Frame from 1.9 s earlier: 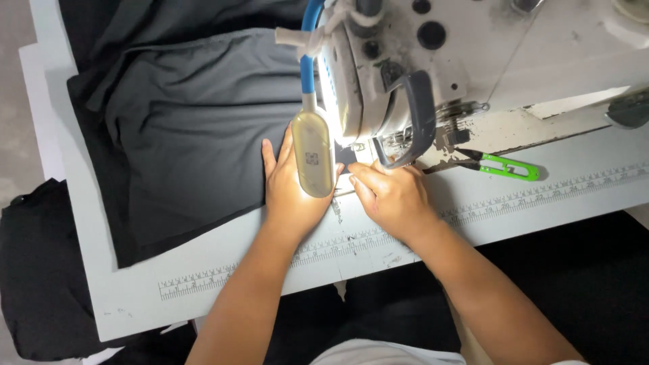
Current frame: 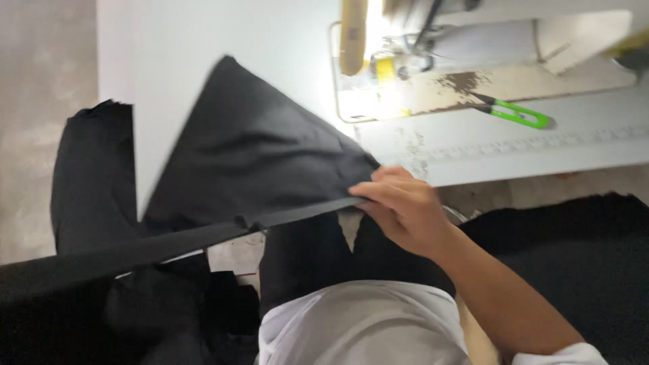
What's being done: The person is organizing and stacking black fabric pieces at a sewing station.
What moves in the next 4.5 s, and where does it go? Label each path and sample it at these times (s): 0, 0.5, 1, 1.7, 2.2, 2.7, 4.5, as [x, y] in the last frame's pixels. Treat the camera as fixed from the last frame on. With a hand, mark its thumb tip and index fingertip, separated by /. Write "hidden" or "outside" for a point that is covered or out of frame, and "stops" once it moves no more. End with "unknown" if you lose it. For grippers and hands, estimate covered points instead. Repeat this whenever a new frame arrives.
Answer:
sewn black fabric piece: [243, 177] [414, 177] outside [529, 267] stops
black fabric panel with sticker: [152, 314] [152, 314] [152, 314] [152, 314] [152, 314] [142, 321] [283, 169]
right hand: [361, 202]/[354, 193] outside outside outside outside/[419, 349] [443, 310]/[420, 268] [389, 233]/[397, 223]

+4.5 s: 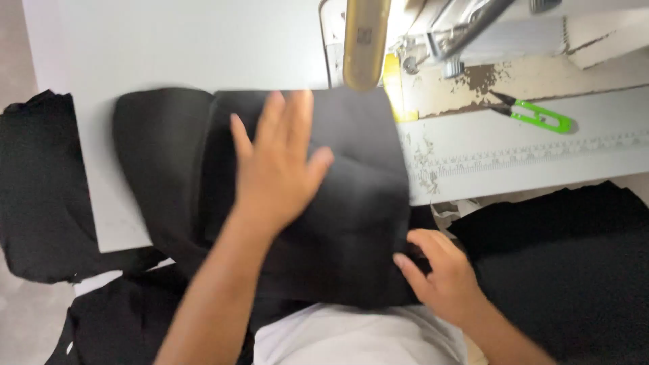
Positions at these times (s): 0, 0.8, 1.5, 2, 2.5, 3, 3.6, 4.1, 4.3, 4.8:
black fabric panel with sticker: [279, 198] [268, 157] [286, 150] [286, 150] [286, 150] [286, 150] [148, 138] [147, 131] [141, 137] [144, 145]
black fabric panel with seam: [46, 193] [46, 193] [12, 195] outside outside outside [316, 176] [315, 176] [312, 177] [307, 190]
left hand: [320, 145]/[298, 88] [232, 92]/[216, 50] [68, 145]/[79, 142] outside outside outside [360, 62]/[352, 60] [341, 64]/[339, 59] [344, 70]/[339, 65] [351, 86]/[339, 89]
right hand: [398, 254]/[407, 243] [360, 181]/[372, 151] [379, 172]/[400, 151] [384, 178]/[400, 156] [162, 355]/[79, 340] [296, 323]/[297, 298] [392, 232]/[402, 243] [388, 221]/[397, 235] [383, 225]/[399, 241] [388, 261]/[395, 249]

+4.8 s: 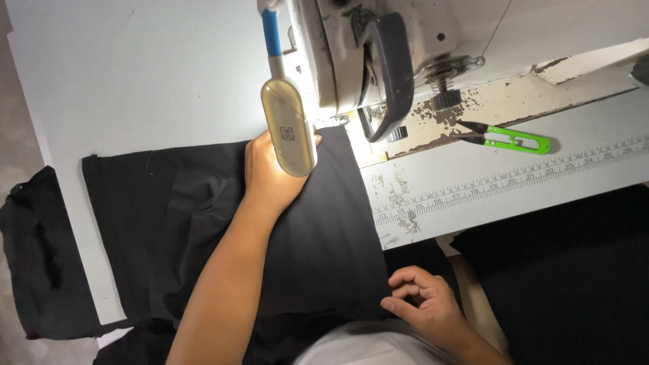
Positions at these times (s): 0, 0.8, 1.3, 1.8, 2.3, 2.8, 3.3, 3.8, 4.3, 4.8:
black fabric panel with sticker: [132, 223] [131, 230] [131, 217] [128, 211] [117, 198] [106, 145] [88, 104] [92, 118] [86, 130] [85, 133]
black fabric panel with seam: [289, 248] [295, 257] [283, 247] [274, 248] [271, 238] [255, 195] [251, 159] [243, 164] [254, 178] [255, 178]
left hand: [320, 141]/[309, 145] [298, 152]/[290, 135] [260, 233]/[250, 246] [256, 232]/[246, 245] [253, 216]/[244, 230] [233, 155]/[224, 167] [224, 99]/[207, 110] [231, 285]/[193, 285] [165, 292]/[169, 304] [212, 285]/[210, 288]
right hand: [384, 302]/[390, 288] [384, 278]/[389, 279] [383, 291]/[384, 279] [377, 303]/[387, 300] [381, 288]/[388, 280] [364, 221]/[374, 208] [348, 152]/[358, 142] [345, 293]/[339, 268] [364, 310]/[399, 317] [387, 304]/[393, 305]

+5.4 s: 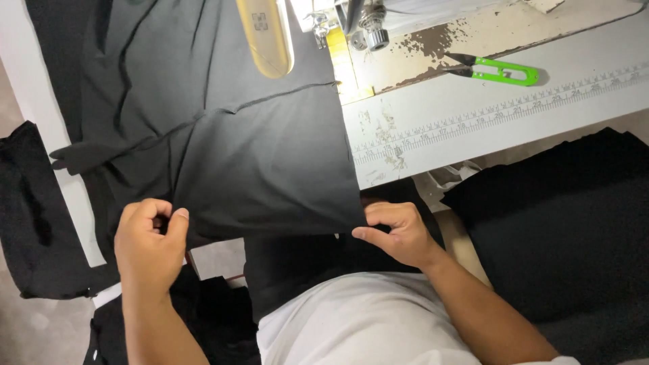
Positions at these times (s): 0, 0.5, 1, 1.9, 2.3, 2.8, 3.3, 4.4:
black fabric panel with sticker: [56, 56] [71, 94] [67, 102] [76, 108] [81, 112] [80, 104] [74, 89] [51, 10]
black fabric panel with seam: [218, 112] [216, 124] [214, 129] [219, 137] [219, 138] [222, 133] [220, 124] [209, 88]
left hand: [180, 214]/[177, 222] [174, 218]/[172, 225] [171, 217]/[168, 224] [175, 216]/[172, 221] [177, 217]/[173, 222] [169, 219]/[167, 222] [180, 218]/[175, 222] [173, 170]/[163, 171]
right hand: [352, 230]/[386, 238] [358, 251]/[356, 249] [355, 259]/[372, 242] [356, 274]/[361, 265] [356, 266]/[381, 271] [365, 276]/[376, 276] [378, 263]/[381, 253] [367, 232]/[372, 228]

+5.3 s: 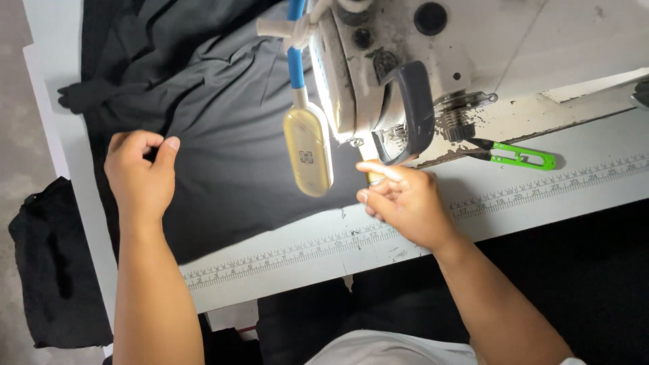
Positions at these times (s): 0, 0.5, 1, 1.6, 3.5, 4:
black fabric panel with sticker: [107, 41] [71, 32] [65, 38] [43, 32] outside outside
black fabric panel with seam: [218, 117] [199, 123] [190, 104] [186, 93] [412, 294] outside
left hand: [171, 142]/[163, 146] [345, 177]/[317, 137] [322, 133]/[304, 90] [318, 127]/[305, 81] unknown
right hand: [363, 196]/[358, 166] [356, 181]/[351, 178] [348, 167]/[353, 143] [374, 205]/[382, 181] outside outside

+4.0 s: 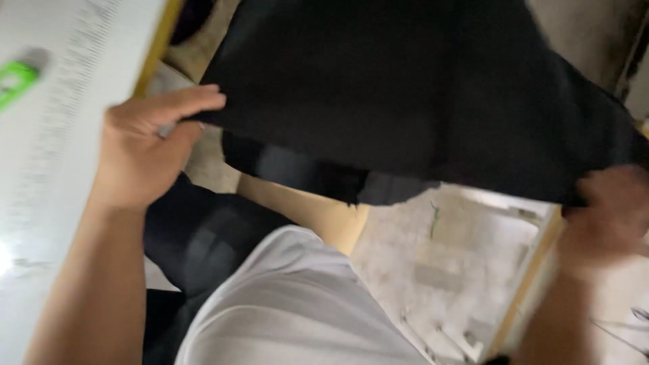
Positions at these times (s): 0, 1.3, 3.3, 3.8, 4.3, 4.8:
black fabric panel with sticker: [406, 96] [381, 126] [77, 235] stops
black fabric panel with seam: [406, 96] [396, 110] hidden hidden hidden hidden
left hand: [193, 123]/[214, 101] [209, 101]/[209, 101] outside outside unknown
right hand: [604, 205]/[594, 180] [589, 206]/[589, 198] unknown

